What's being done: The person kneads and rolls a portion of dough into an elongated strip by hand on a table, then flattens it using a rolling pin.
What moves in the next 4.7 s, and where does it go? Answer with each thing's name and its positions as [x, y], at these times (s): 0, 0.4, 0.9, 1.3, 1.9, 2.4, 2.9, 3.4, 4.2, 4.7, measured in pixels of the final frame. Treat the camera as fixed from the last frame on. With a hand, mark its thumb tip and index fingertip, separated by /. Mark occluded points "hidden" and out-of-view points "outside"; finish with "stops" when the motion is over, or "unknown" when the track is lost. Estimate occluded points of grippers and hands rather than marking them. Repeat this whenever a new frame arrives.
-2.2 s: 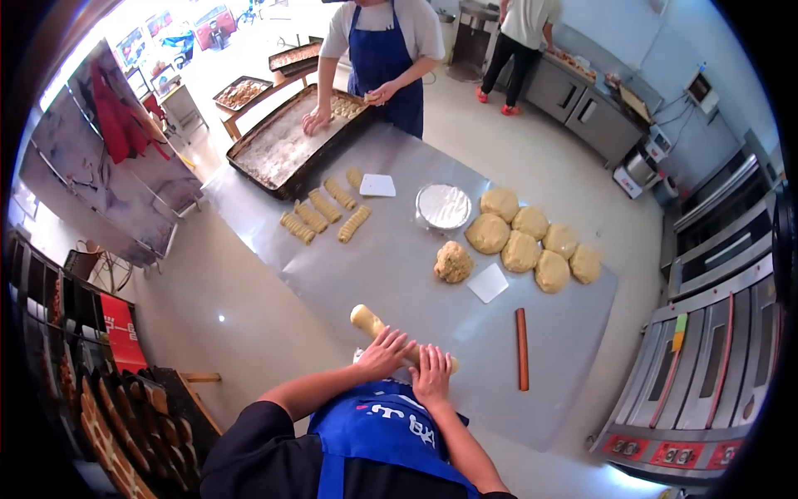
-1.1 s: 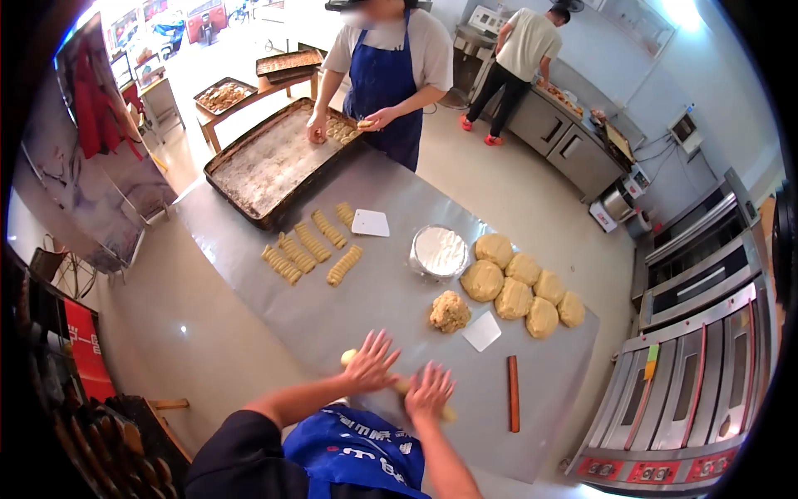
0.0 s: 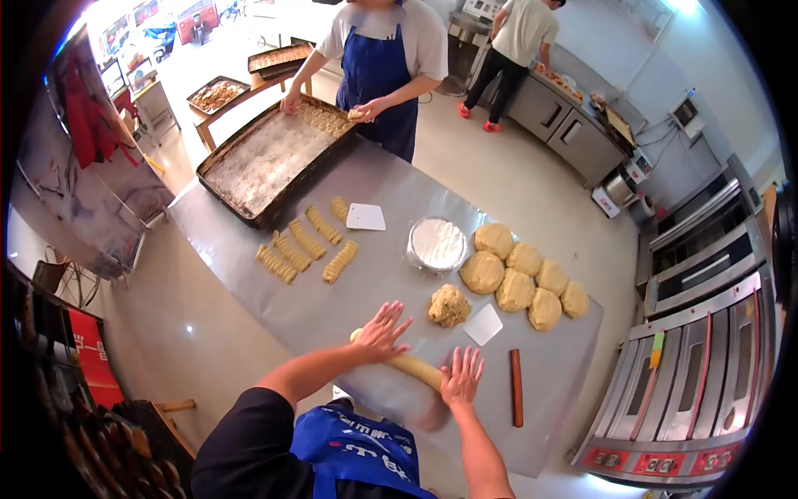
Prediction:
long yellow dough strip: [407, 363] [399, 390] [404, 376] [408, 368] [409, 373] [405, 382] stops
left hand: [408, 348]/[411, 318] [407, 404]/[417, 381] [415, 387]/[422, 360] [424, 361]/[423, 331] [374, 367]/[373, 341] [422, 393]/[426, 370] [428, 380]/[427, 357] [321, 345]/[321, 338] [249, 446]/[246, 441] [266, 464]/[263, 459]
right hand: [445, 366]/[461, 349] [397, 404]/[419, 387] [412, 386]/[426, 368] [427, 366]/[447, 350] [427, 393]/[446, 378] [448, 393]/[467, 381] [454, 380]/[475, 368] [455, 385]/[464, 381] [426, 248]/[444, 229] [420, 245]/[435, 225]

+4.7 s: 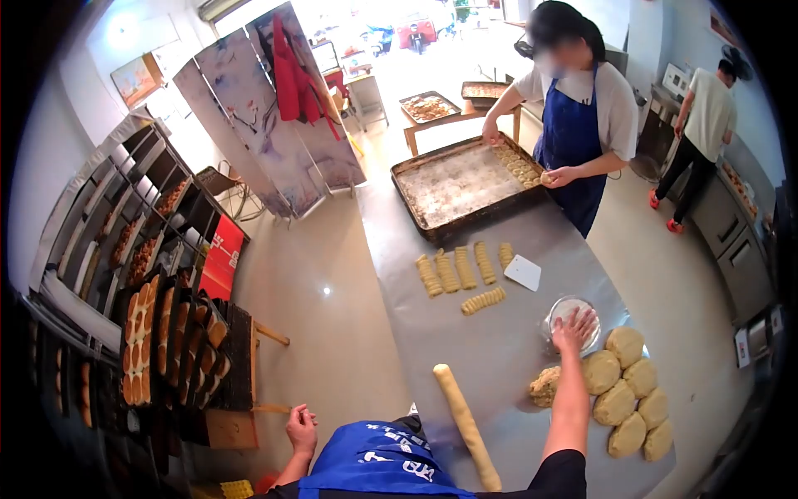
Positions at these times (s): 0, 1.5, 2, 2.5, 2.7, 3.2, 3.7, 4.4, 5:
left hand: [305, 411]/[306, 407] [510, 400]/[522, 402] [488, 412]/[487, 400] [471, 435]/[481, 409] [454, 430]/[484, 410] [454, 422]/[487, 407] [454, 423]/[486, 408] [450, 411]/[466, 393] [454, 436]/[475, 417]
right hand: [558, 319]/[580, 307] [536, 409]/[533, 398] [504, 421]/[504, 421] [492, 426]/[495, 429] [495, 428]/[496, 431] [497, 427]/[496, 432] [495, 426]/[497, 430] [464, 415]/[484, 413] [470, 450]/[496, 449]

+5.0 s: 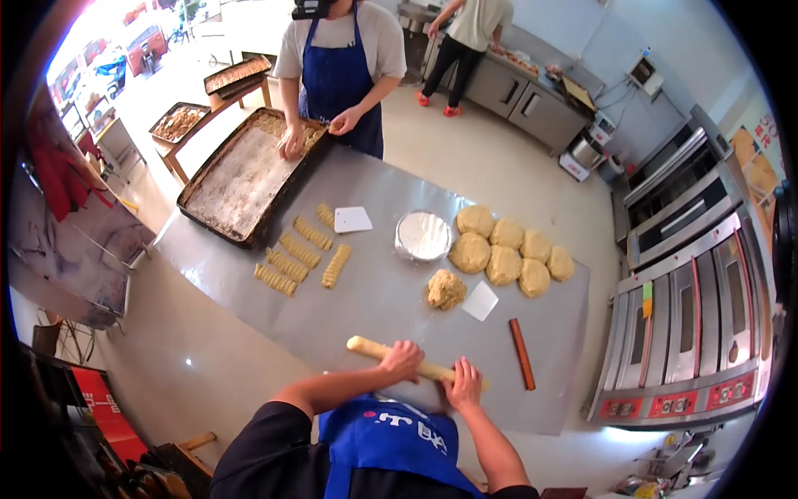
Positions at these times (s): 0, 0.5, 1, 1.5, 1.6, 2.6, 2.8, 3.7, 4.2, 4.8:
long yellow dough strip: [418, 366] [423, 366] [429, 369] [424, 366] [424, 366] [419, 362] [413, 360] [410, 352] [421, 357] [438, 368]
left hand: [416, 382]/[415, 356] [458, 388]/[459, 372] [466, 394]/[463, 373] [458, 361]/[447, 336] [456, 360]/[446, 334] [397, 339]/[389, 308] [391, 335]/[384, 306] [289, 335]/[304, 338] [350, 347]/[351, 341] [439, 391]/[443, 370]
right hand: [439, 379]/[455, 362] [467, 390]/[478, 369] [478, 389]/[480, 372] [475, 357]/[491, 348] [465, 358]/[486, 345] [413, 340]/[437, 323] [407, 338]/[429, 320] [337, 317]/[360, 296] [370, 340]/[392, 315] [453, 391]/[476, 365]

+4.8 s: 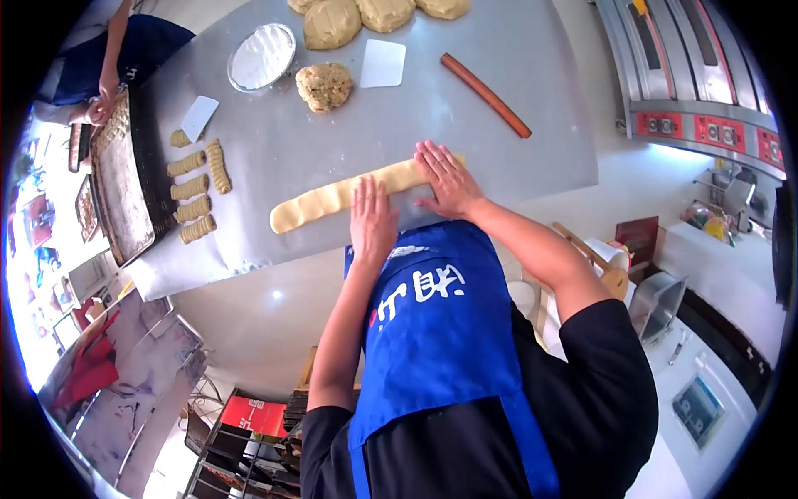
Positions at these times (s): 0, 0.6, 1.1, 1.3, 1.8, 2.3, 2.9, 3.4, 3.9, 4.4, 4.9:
long yellow dough strip: [368, 187] [376, 186] [376, 186] [376, 186] [371, 187] [381, 184] [380, 185] [374, 186] [366, 188] [366, 189] [354, 198]
left hand: [393, 208]/[379, 182] [441, 198]/[440, 162] [447, 195]/[443, 158] [443, 196]/[439, 160] [407, 188]/[384, 161] [436, 188]/[433, 162] [465, 194]/[471, 159] [459, 187]/[453, 147] [440, 185]/[414, 150] [418, 185]/[389, 156] [319, 221]/[288, 219]
right hand: [411, 199]/[420, 149] [467, 162]/[472, 152] [457, 155]/[464, 149] [457, 164]/[462, 146] [441, 186]/[433, 152] [457, 177]/[455, 143] [476, 178]/[469, 149] [478, 172]/[462, 151] [476, 174]/[462, 149] [443, 124]/[457, 97] [383, 156]/[396, 115]

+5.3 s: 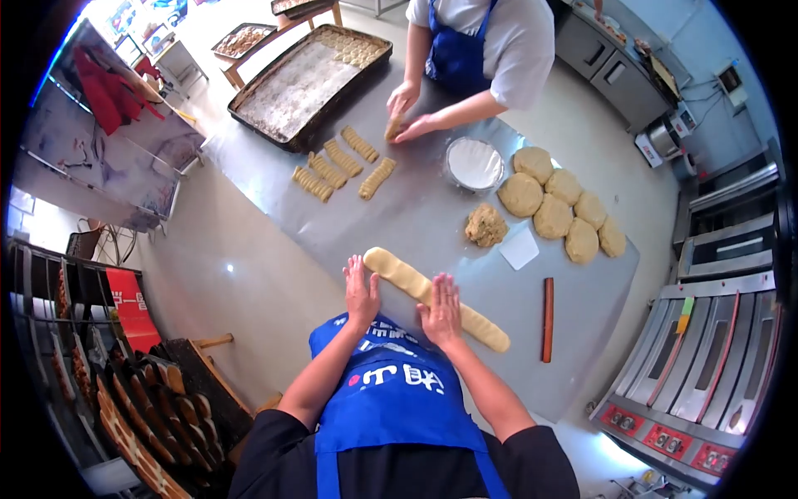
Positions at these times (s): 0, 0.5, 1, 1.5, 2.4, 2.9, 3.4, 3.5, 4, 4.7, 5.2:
long yellow dough strip: [436, 298] [434, 297] [437, 297] [442, 302] [458, 309] [453, 306] [447, 303] stops
right hand: [423, 303]/[445, 277] [381, 295]/[399, 265] [368, 285]/[385, 251] [421, 308]/[440, 279] [534, 332]/[560, 329] [513, 343]/[534, 333] [508, 344]/[526, 335] [509, 343]/[527, 335] [515, 345]/[531, 335] [518, 341]/[524, 336] [519, 339]/[524, 334]

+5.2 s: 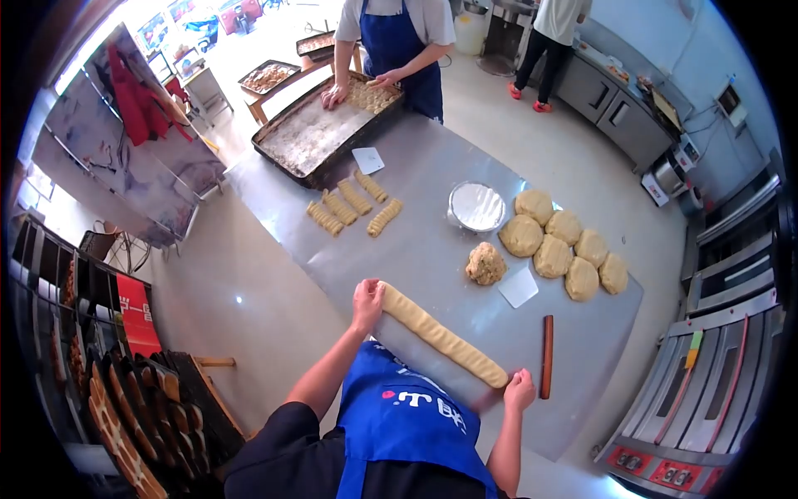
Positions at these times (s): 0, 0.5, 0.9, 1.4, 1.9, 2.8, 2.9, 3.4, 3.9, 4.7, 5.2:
left hand: [381, 285]/[378, 283] [386, 289]/[381, 280] [382, 291]/[377, 276] [377, 285]/[367, 276] [383, 295]/[374, 282] [386, 298]/[373, 280] [385, 298]/[372, 280] [382, 308]/[371, 281] [377, 314]/[372, 282] [475, 384]/[497, 359] [486, 387]/[499, 354]
right hand: [517, 374]/[522, 370] [517, 375]/[521, 372] [518, 374]/[522, 370] [520, 373]/[522, 372] [519, 373]/[522, 371] [520, 374]/[522, 371] [521, 373]/[522, 371] [516, 366]/[518, 368] [492, 384]/[505, 384] [503, 385]/[508, 382] [504, 377]/[505, 378]

